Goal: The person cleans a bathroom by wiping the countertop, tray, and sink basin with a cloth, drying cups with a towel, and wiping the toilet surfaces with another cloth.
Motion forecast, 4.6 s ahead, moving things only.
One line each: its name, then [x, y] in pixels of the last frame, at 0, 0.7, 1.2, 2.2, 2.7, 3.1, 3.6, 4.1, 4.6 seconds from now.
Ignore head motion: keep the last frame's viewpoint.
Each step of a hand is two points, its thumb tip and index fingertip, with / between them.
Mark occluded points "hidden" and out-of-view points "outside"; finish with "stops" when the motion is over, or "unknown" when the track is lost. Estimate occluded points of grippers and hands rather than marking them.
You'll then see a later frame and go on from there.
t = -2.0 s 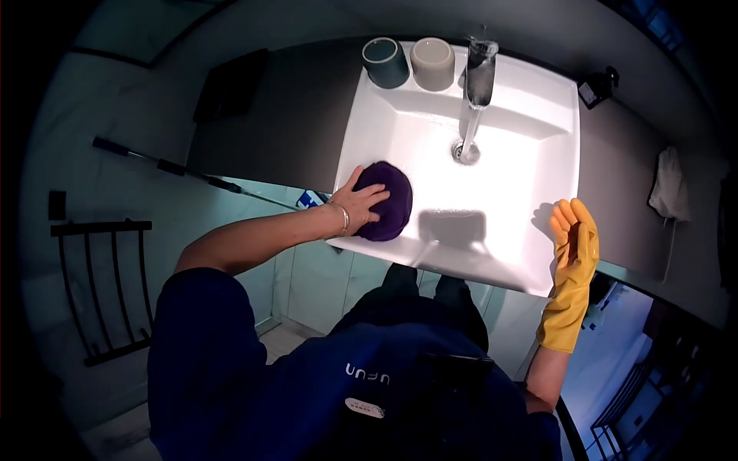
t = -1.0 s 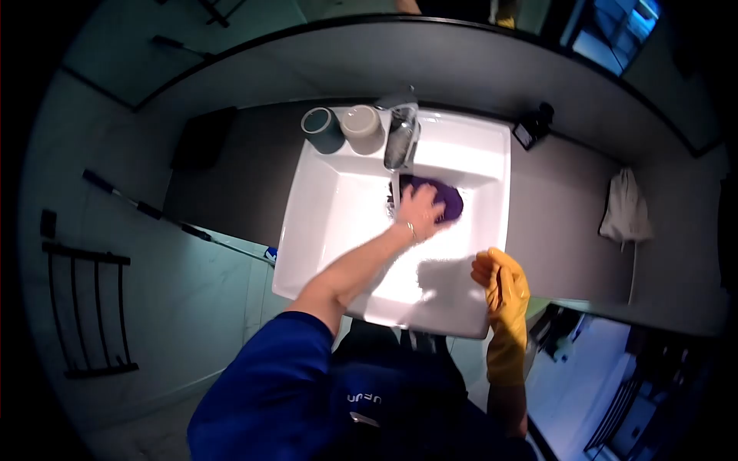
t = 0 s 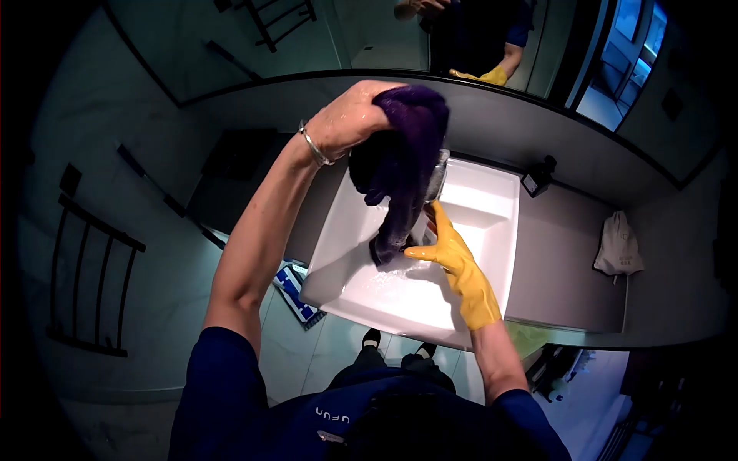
purple cloth: [401, 156] [428, 206] [397, 253] [428, 276] [436, 271] [411, 275] [437, 250] [360, 246] [381, 228]
yellow rubber glove: [458, 265] [464, 227] [418, 301] [471, 293] [458, 298] [447, 309] [457, 302] [388, 226] [419, 228]
left hand: [412, 127]/[427, 113] [388, 228]/[388, 206] [398, 212]/[420, 228] [415, 244]/[442, 259] [419, 285]/[435, 263] [407, 237]/[424, 246] [444, 275]/[440, 274] [396, 272]/[389, 266] [399, 263]/[406, 259]
right hand: [409, 256]/[431, 199] [426, 189]/[438, 142] [395, 295]/[357, 273] [465, 237]/[448, 230] [433, 256]/[439, 245] [408, 289]/[410, 268] [429, 236]/[418, 240] [334, 233]/[349, 239] [371, 199]/[379, 207]

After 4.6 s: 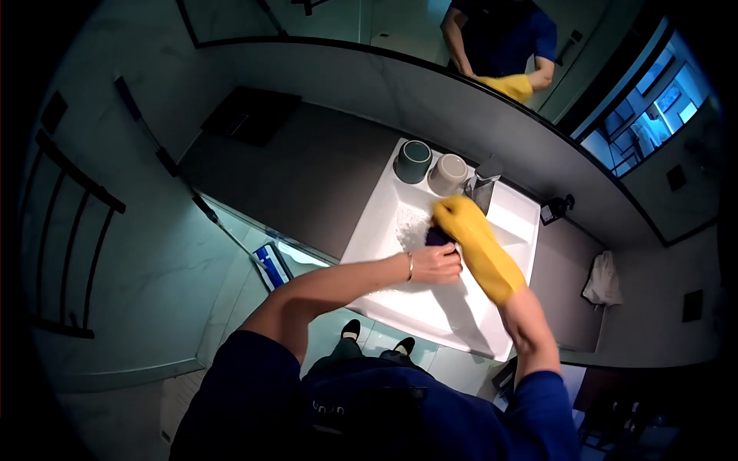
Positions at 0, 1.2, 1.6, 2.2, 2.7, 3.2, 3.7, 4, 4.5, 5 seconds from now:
purple cloth: [437, 236] [522, 316] [481, 340] [519, 384] [533, 379] [534, 366] [536, 368] [538, 369] [539, 364] [534, 344]
metal drain stopper: hidden [451, 253] [450, 250] [454, 251] [517, 311] stops
yellow rubber glove: [479, 244] [533, 355] [494, 387] [510, 434] [523, 427] [529, 415] [526, 419] [526, 422] [525, 418] [527, 399]
left hand: [446, 273]/[454, 269] [463, 262]/[455, 253] [453, 287]/[448, 286] [447, 250]/[446, 240] [451, 249]/[438, 242] [451, 185]/[458, 191] [429, 288]/[419, 295] [490, 310]/[486, 317] [468, 207]/[480, 211] [392, 303]/[386, 308]
right hand: [436, 206]/[438, 214] [548, 309]/[539, 308] [493, 347]/[498, 334] [535, 401]/[544, 390] [549, 391]/[557, 383] [552, 377]/[557, 367] [552, 382]/[557, 373] [552, 383]/[558, 376] [556, 378]/[560, 370] [555, 354]/[560, 342]

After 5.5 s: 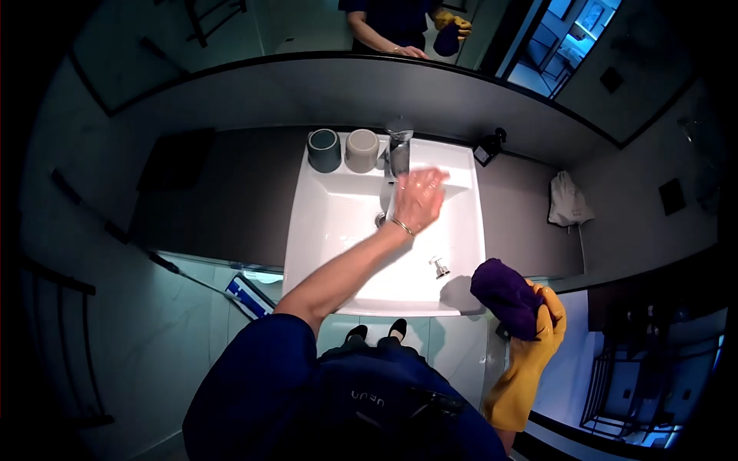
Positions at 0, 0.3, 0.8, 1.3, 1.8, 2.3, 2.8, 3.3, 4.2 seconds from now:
purple cloth: [505, 297] [512, 297] [477, 277] [499, 223] stops
yellow rubber glove: [526, 360] [529, 359] [521, 355] [559, 433] [599, 372] [540, 231] stops
left hand: [440, 193]/[444, 176] [410, 172]/[402, 157] [475, 234]/[478, 240] [515, 246]/[511, 212] [588, 322]/[584, 317] [537, 207]/[532, 204] [545, 305]/[534, 303] [578, 364]/[566, 364] outside
right hand: [541, 305]/[544, 288] [539, 307]/[544, 292] [477, 317]/[491, 294] [575, 410]/[577, 395] [599, 347]/[588, 336] [624, 375]/[619, 376] [660, 332]/[660, 330] [655, 307]/[656, 299] [612, 382]/[610, 383]

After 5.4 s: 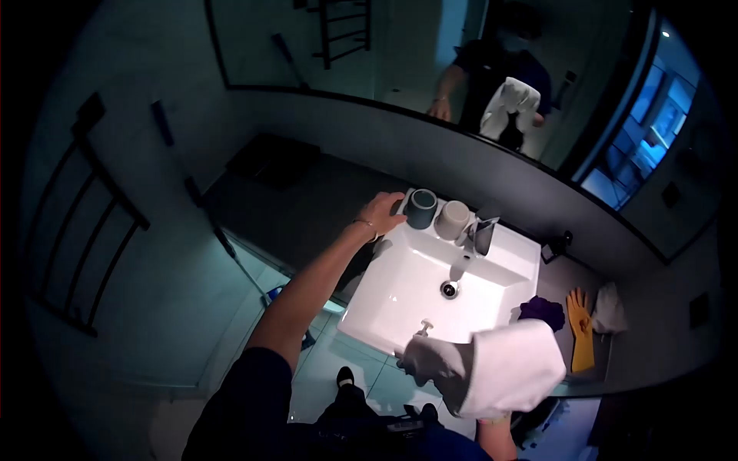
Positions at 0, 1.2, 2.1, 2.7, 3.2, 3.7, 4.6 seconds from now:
dark green cup: [421, 209] [340, 436] [139, 273] [212, 262] [226, 246] [264, 263] [254, 288]
white towel: [496, 366] [377, 451] [146, 251] [247, 275] [270, 250] [289, 245] [302, 283]
left hand: [404, 221]/[401, 198] [349, 433]/[366, 446] [146, 305]/[158, 249] [223, 277]/[246, 253] [239, 252]/[282, 244] [282, 273]/[292, 254] [248, 262]/[279, 266]
right hand: [497, 348]/[467, 329] [362, 436]/[377, 376] [154, 281]/[188, 233] [247, 240]/[252, 221] [265, 289]/[271, 240] [324, 179]/[291, 190] [289, 270]/[289, 225]

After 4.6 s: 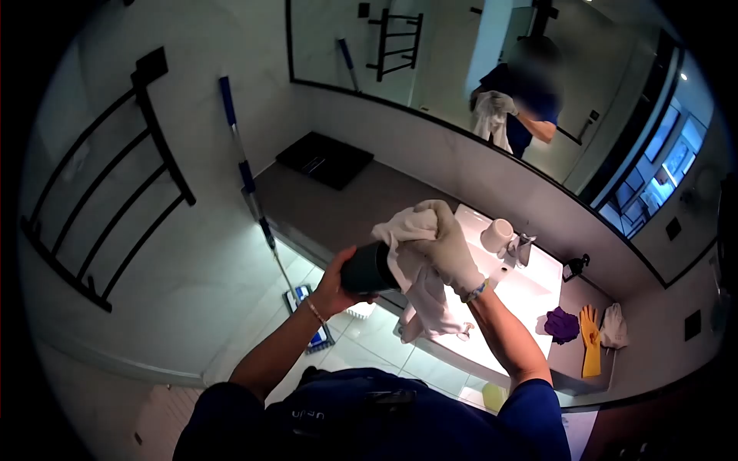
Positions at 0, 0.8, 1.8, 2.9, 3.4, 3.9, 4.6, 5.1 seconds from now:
dark green cup: [369, 267] [414, 259] [358, 166] [378, 160] [308, 132] stops
beige cup: [497, 235] [497, 235] [497, 235] [497, 235] [497, 235] [497, 235] [480, 229] [408, 172]
white towel: [417, 265] [403, 320] [349, 172] [373, 194] [375, 194] [405, 214] [443, 240] [423, 188]
left hand: [350, 245]/[377, 253] [398, 302]/[419, 233] [361, 178]/[365, 158] [380, 173]/[372, 141] [318, 135]/[300, 124] [392, 152]/[393, 144] [469, 231]/[482, 215] [400, 174]/[406, 159]
right hand: [406, 253]/[411, 214] [404, 308]/[399, 262] [355, 162]/[359, 149] [392, 172]/[384, 170] [408, 177]/[397, 182] [437, 215]/[424, 210] [462, 245]/[447, 238] [413, 176]/[424, 158]

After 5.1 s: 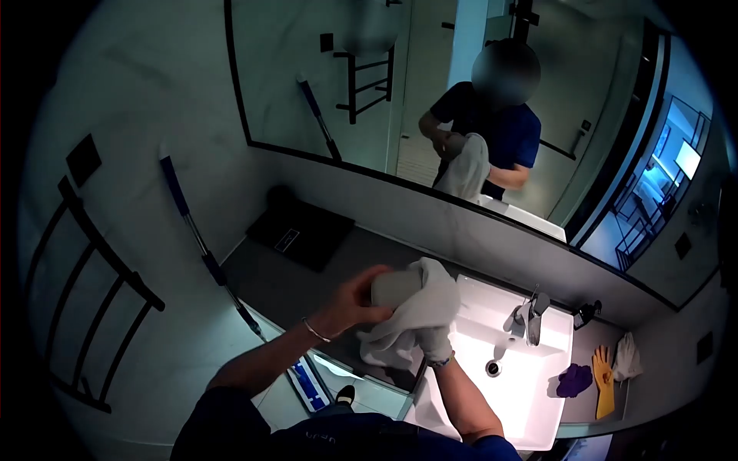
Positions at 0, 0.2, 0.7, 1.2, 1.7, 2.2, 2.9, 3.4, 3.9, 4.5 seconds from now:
beige cup: [397, 290] [384, 303] [407, 251] [338, 233] [313, 263] [314, 292] [306, 278] [298, 279] [313, 286] [337, 265]
white towel: [417, 311] [392, 320] [401, 304] [321, 289] [323, 309] [374, 312] [300, 252] [299, 289] [304, 328] [351, 280]
left hand: [386, 307]/[392, 272] [361, 318]/[395, 305] [355, 275]/[353, 238] [336, 262]/[317, 204] [301, 285]/[307, 240] [297, 271]/[313, 276] [291, 250]/[317, 246] [290, 249]/[315, 251] [303, 305]/[304, 261] [313, 274]/[343, 248]
right hand: [403, 297]/[415, 267] [405, 289]/[391, 275] [381, 287]/[401, 265] [323, 256]/[342, 233] [312, 274]/[324, 247] [371, 284]/[370, 278] [311, 279]/[301, 241] [309, 312]/[295, 275] [320, 306]/[316, 274] [336, 287]/[329, 270]

